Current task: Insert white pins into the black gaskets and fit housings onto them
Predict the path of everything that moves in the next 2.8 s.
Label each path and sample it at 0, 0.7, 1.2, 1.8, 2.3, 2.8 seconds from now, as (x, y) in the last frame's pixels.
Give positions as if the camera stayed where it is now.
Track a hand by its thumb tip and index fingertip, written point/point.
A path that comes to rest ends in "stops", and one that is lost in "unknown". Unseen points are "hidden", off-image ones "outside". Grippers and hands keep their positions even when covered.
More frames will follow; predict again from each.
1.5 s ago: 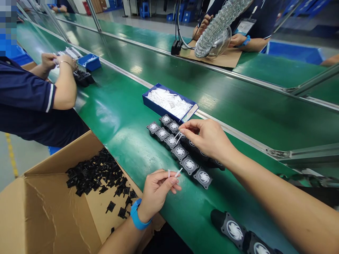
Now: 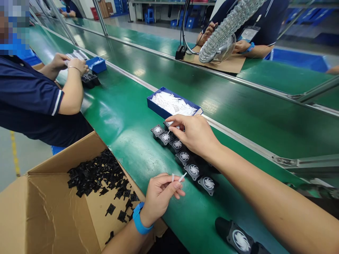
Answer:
white pin: (183, 177) (182, 177) (182, 176) (177, 159) (161, 124) hidden
right hand: (172, 126)/(166, 121) (175, 135)/(182, 133) (181, 138)/(176, 129) (176, 145)/(183, 152) (162, 116)/(166, 120) (158, 125)/(157, 130)

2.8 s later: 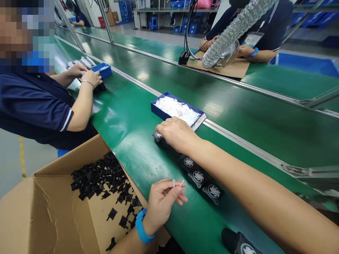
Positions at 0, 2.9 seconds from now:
left hand: (181, 185)/(185, 187) outside
right hand: (162, 130)/(161, 135) outside

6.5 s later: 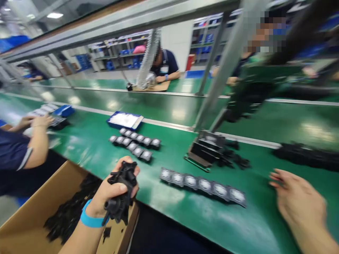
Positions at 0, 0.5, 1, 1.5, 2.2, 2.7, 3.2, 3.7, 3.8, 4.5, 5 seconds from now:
handful of black housings: (122, 190) (271, 159) (240, 161) stops
black housing with spout: hidden hidden hidden (277, 193) (265, 199) (243, 194) (245, 194) (242, 194) (243, 195) (245, 199) (245, 199)
black housing with spout: hidden hidden hidden hidden hidden hidden hidden hidden (258, 172) (258, 176) (278, 186)
left hand: (125, 185)/(129, 161) (279, 167)/(294, 159) (280, 199)/(288, 169) (228, 204)/(246, 183) (228, 202)/(250, 170) (228, 202)/(244, 165) (228, 200)/(246, 165) (228, 200)/(245, 166) (227, 200)/(244, 166) (227, 210)/(239, 179) (213, 195)/(231, 171)
right hand: (284, 167)/(275, 169) (305, 176)/(287, 168) (291, 180)/(286, 170) (304, 202)/(285, 196) (280, 207)/(276, 198) (254, 197)/(247, 192) (259, 196)/(249, 192) (253, 197)/(245, 192) (253, 197)/(244, 193) (260, 182)/(263, 184) (286, 199)/(282, 190)

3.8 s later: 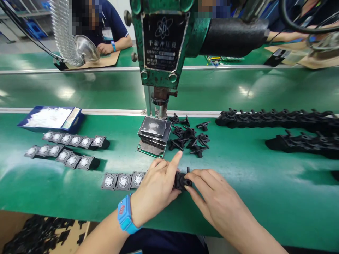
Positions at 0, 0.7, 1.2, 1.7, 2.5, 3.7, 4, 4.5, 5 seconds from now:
black housing with spout: (198, 150) (200, 150) (209, 166) (169, 179) (167, 179) (170, 181) stops
black housing with spout: hidden hidden (196, 150) (196, 150) (196, 150) (197, 148) (202, 155) (150, 179) (150, 179)
left hand: (175, 185)/(184, 151) (174, 195)/(182, 163) (162, 184)/(174, 158) (161, 185)/(171, 150) (161, 183)/(171, 148) (157, 193)/(162, 164) (151, 186)/(157, 165) (147, 184)/(151, 151) (148, 186)/(154, 160)
right hand: (191, 181)/(185, 177) (202, 155)/(205, 155) (215, 176)/(213, 166) (175, 179)/(171, 179) (172, 179)/(167, 178) (197, 152)/(203, 150) (208, 159)/(209, 152) (154, 180)/(152, 180) (154, 176)/(154, 180)

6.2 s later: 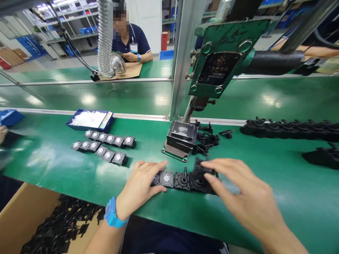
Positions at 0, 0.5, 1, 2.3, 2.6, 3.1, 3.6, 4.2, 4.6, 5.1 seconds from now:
black housing with spout: (201, 169) (164, 178) (163, 178) (167, 179) stops
black housing with spout: hidden hidden hidden (203, 148) (200, 148) (220, 166) (189, 171) (153, 176) stops
left hand: (162, 186)/(167, 161) (162, 187)/(164, 153) (161, 186)/(162, 151) (163, 192)/(160, 163) (151, 190)/(149, 164) (149, 186)/(151, 165) (151, 188)/(152, 163) (151, 185)/(148, 153) (152, 186)/(153, 170) (147, 188)/(146, 162)
right hand: (208, 173)/(204, 164) (170, 177)/(165, 177) (170, 177)/(164, 178) (207, 157)/(202, 155) (201, 153)/(201, 148) (225, 156)/(227, 158) unknown

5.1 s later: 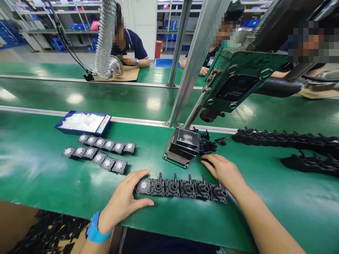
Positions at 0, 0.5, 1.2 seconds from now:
black housing with spout: (206, 150) (197, 182) (136, 187)
left hand: (152, 198)/(150, 170) (146, 196)/(143, 166) (146, 197)/(144, 170)
right hand: (204, 159)/(203, 157) (203, 189)/(204, 185) (142, 187)/(137, 188)

